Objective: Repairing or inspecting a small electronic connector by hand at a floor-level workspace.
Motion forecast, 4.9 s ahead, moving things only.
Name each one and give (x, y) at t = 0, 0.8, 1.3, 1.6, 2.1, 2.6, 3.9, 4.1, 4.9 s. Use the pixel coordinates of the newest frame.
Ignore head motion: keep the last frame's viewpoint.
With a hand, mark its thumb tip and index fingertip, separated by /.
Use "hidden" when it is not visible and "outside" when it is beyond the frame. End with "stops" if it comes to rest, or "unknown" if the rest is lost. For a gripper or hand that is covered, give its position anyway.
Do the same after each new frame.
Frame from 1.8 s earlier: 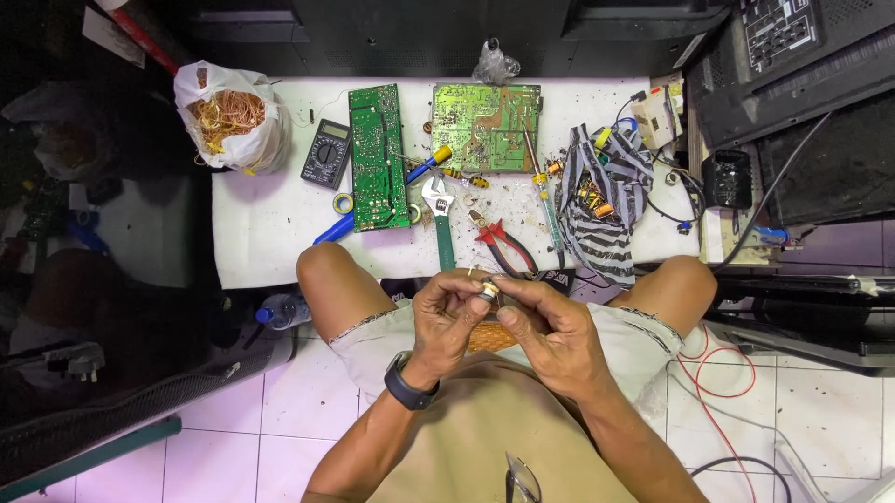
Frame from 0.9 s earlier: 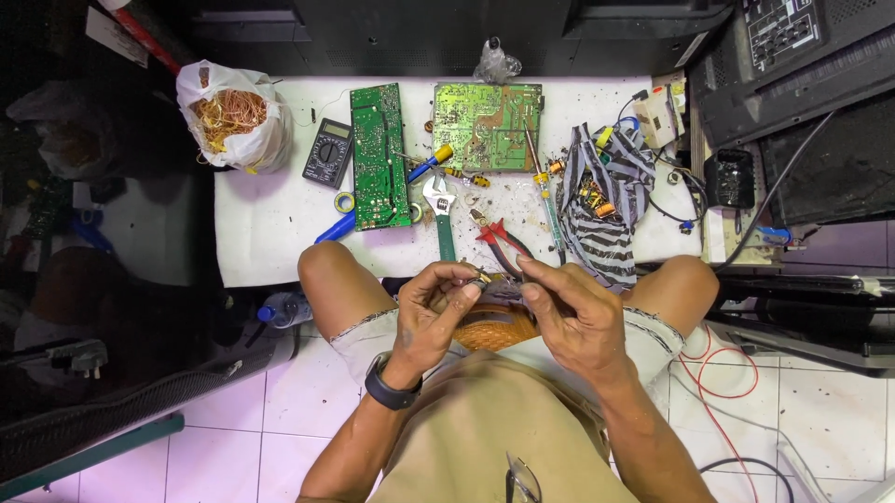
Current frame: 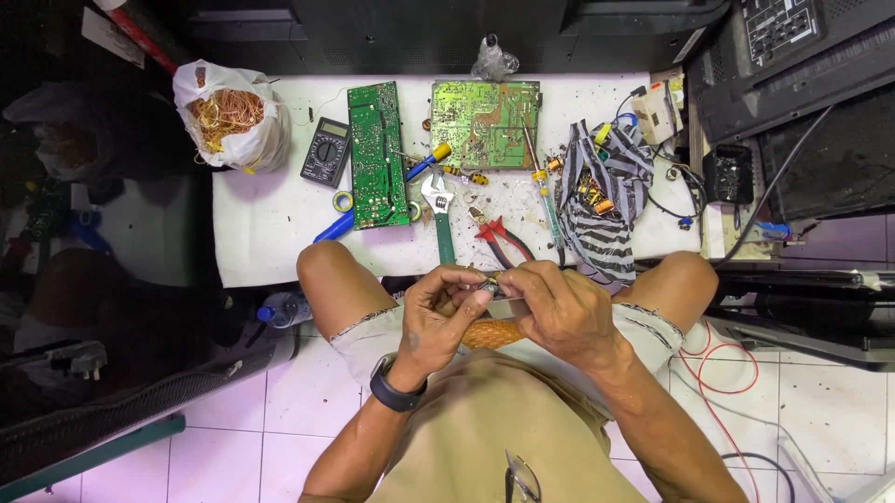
small yellow-taped coil component: (488, 285) (491, 288) (490, 286) (488, 284) (465, 273) (475, 276) (494, 276) stops
flat metal cutter blade: (506, 307) hidden hidden hidden hidden (526, 278) stops
left hand: (490, 295)/(484, 279) (491, 297)/(485, 273) (498, 298)/(481, 273) (491, 284)/(488, 267) (477, 282)/(455, 244) (485, 288)/(468, 257) (423, 256)/(432, 221) (432, 259)/(415, 212) (437, 269)/(438, 229)
right hand: (523, 286)/(507, 278) (526, 278)/(519, 279) (503, 283)/(501, 269) (503, 283)/(499, 285) (523, 267)/(532, 245) (493, 286)/(489, 269) (510, 273)/(491, 262) stops

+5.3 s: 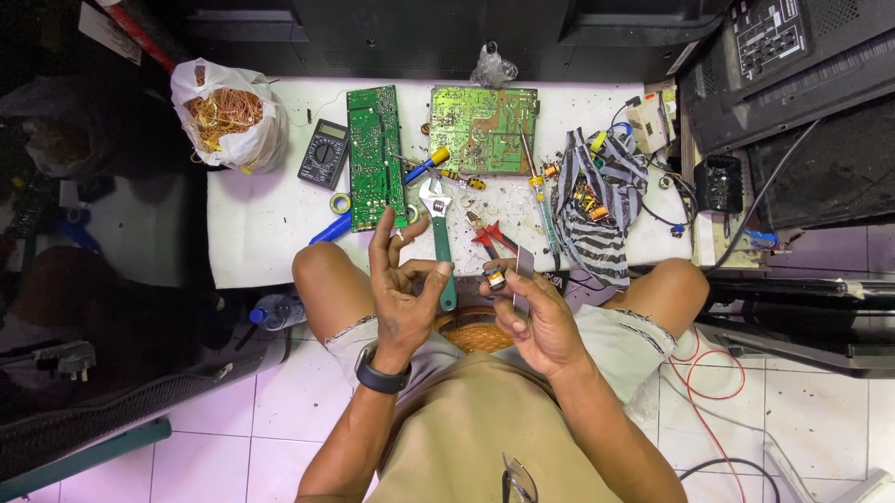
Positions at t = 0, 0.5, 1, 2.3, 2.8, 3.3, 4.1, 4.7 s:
small yellow-taped coil component: (495, 279) (496, 282) (493, 282) (478, 280) (480, 299) (490, 310) (483, 297) (484, 305)
flat metal cutter blade: (523, 277) (521, 278) (518, 279) (502, 286) (499, 303) (507, 318) (506, 316) (519, 325)
left hand: (443, 266)/(383, 211) (437, 273)/(442, 259) (445, 268)/(407, 225) (479, 291)/(482, 263) (483, 309)/(478, 283) (492, 318)/(494, 293) (480, 309)/(478, 280) (488, 315)/(475, 305)
right hand: (510, 279)/(492, 268) (510, 280)/(487, 268) (508, 280)/(483, 273) (498, 294)/(491, 279) (509, 295)/(501, 303) (516, 307)/(510, 317) (504, 322)/(493, 292) (507, 331)/(491, 300)

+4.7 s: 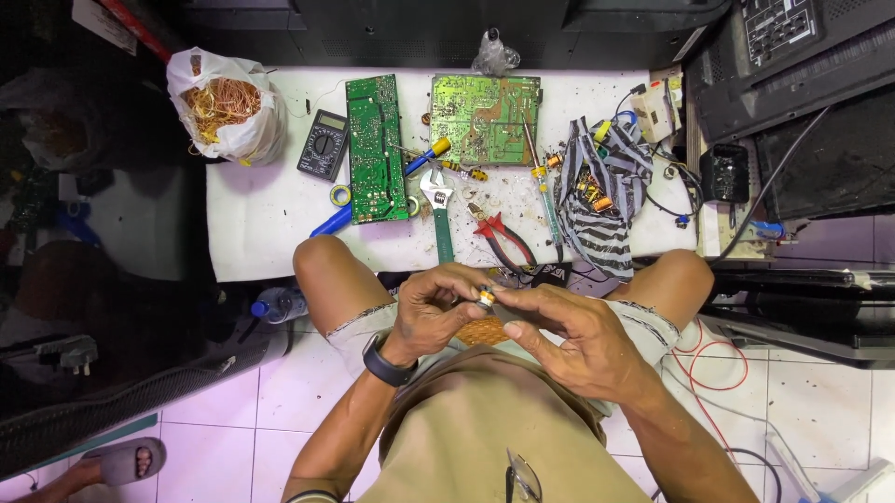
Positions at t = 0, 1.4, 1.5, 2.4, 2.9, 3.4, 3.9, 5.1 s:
small yellow-taped coil component: (485, 298) (493, 288) (492, 286) (489, 281) (495, 282) (496, 281) (486, 274) (479, 281)
flat metal cutter blade: (520, 317) (515, 303) (515, 303) (510, 294) (512, 289) (514, 283) (516, 278) (502, 294)
left hand: (489, 308)/(476, 297) (497, 299)/(487, 282) (496, 296)/(486, 278) (487, 290)/(479, 269) (490, 288)/(488, 273) (492, 286)/(490, 268) (491, 286)/(484, 260) (479, 292)/(464, 284)
right hand: (508, 324)/(491, 292) (515, 307)/(500, 288) (510, 302)/(496, 280) (509, 299)/(496, 273) (513, 293)/(498, 274) (512, 291)/(500, 272) (545, 274)/(533, 237) (493, 306)/(480, 277)

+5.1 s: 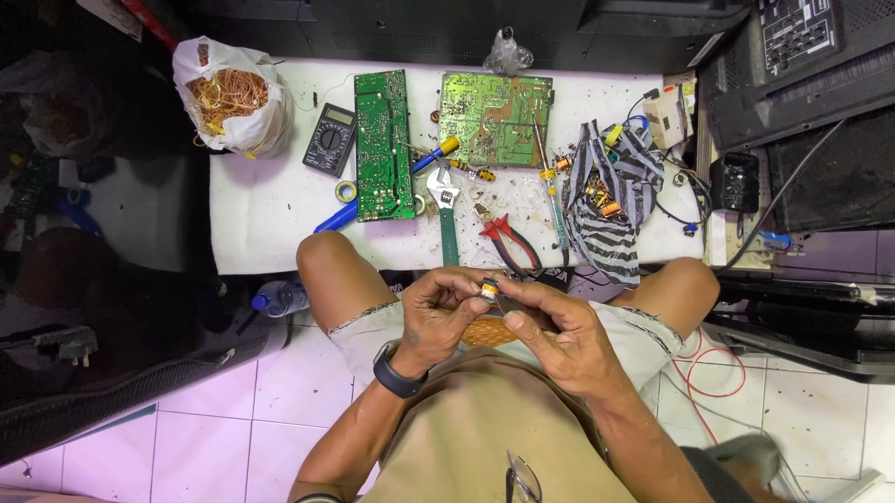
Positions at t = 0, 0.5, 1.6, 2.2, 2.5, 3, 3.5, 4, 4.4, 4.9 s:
small yellow-taped coil component: (489, 289) (488, 283) (492, 276) (493, 292) (498, 293) (501, 296) (499, 290) (504, 291) stops
left hand: (488, 300)/(473, 292) (487, 291)/(476, 286) (487, 283)/(477, 274) (490, 296)/(483, 281) (490, 296)/(486, 280) (507, 309)/(506, 280) (496, 300)/(490, 283) (498, 301)/(502, 292) (501, 300)/(503, 288) (507, 300)/(501, 289)
right hand: (504, 316)/(492, 287) (505, 307)/(496, 280) (506, 299)/(500, 267) (508, 304)/(492, 282) (508, 302)/(492, 279) (522, 314)/(506, 292) (519, 321)/(520, 281) (506, 298)/(511, 288) (513, 292)/(514, 292) (517, 300)/(520, 299)

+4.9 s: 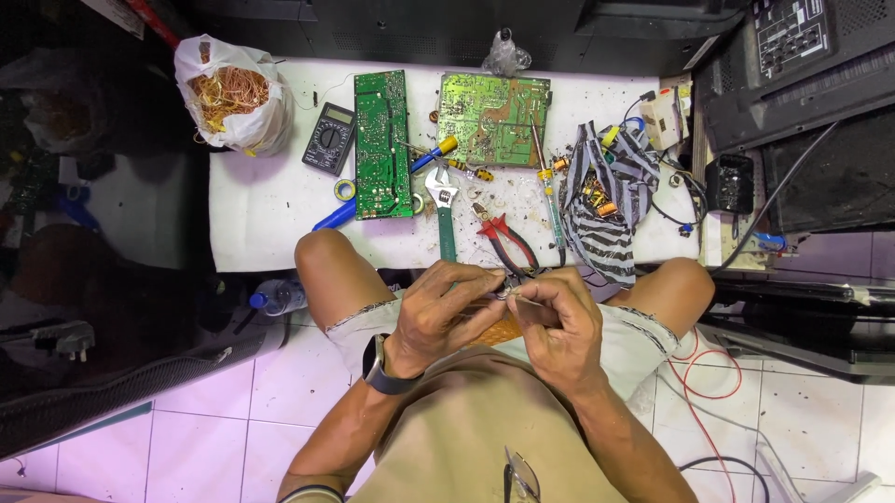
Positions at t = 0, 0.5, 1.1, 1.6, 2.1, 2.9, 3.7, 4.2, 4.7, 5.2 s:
small yellow-taped coil component: (505, 289) (510, 297) (502, 292) (498, 293) (497, 298) (487, 303) (455, 297) (464, 293) (444, 287) (427, 282)
flat metal cutter blade: hidden hidden hidden hidden hidden hidden hidden hidden (555, 215) (473, 194)
left hand: (504, 293)/(499, 282) (515, 298)/(506, 286) (508, 299)/(503, 283) (505, 300)/(495, 281) (510, 307)/(501, 287) (486, 298)/(480, 327) (448, 288)/(448, 320) (455, 289)/(450, 322) (420, 287)/(436, 324) (417, 275)/(433, 269)
right hand: (515, 294)/(518, 292) (522, 313)/(522, 314) (524, 302)/(525, 300) (518, 316)/(521, 319) (545, 289)/(541, 290) (529, 276)/(531, 272) (478, 291)/(474, 254) (480, 291)/(476, 288) (565, 204)/(559, 197) (462, 203)/(480, 176)

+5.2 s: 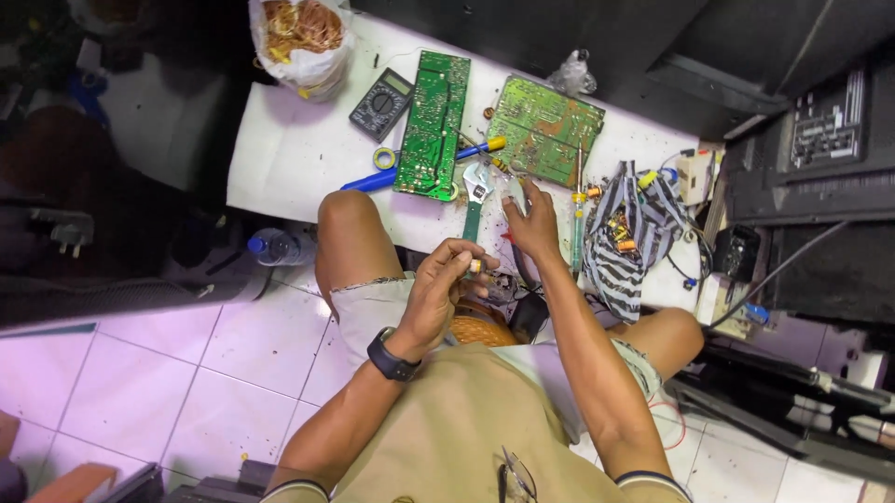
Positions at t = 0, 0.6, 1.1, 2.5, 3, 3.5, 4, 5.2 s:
small yellow-taped coil component: (474, 265) (485, 255) (508, 255) (526, 268) (520, 278) (517, 286) (524, 284) (524, 268)
left hand: (468, 256)/(482, 254) (472, 255)/(477, 255) (464, 248)/(474, 250) (513, 277)/(515, 271) (509, 281)/(513, 277) (504, 279)/(509, 277) (500, 265)/(509, 266) (481, 240)/(486, 248)
right hand: (505, 201)/(526, 181) (492, 255)/(479, 254) (518, 263)/(512, 248) (527, 274)/(535, 258) (521, 287)/(527, 264) (525, 287)/(508, 270) (508, 288)/(514, 276) (520, 277)/(526, 260)

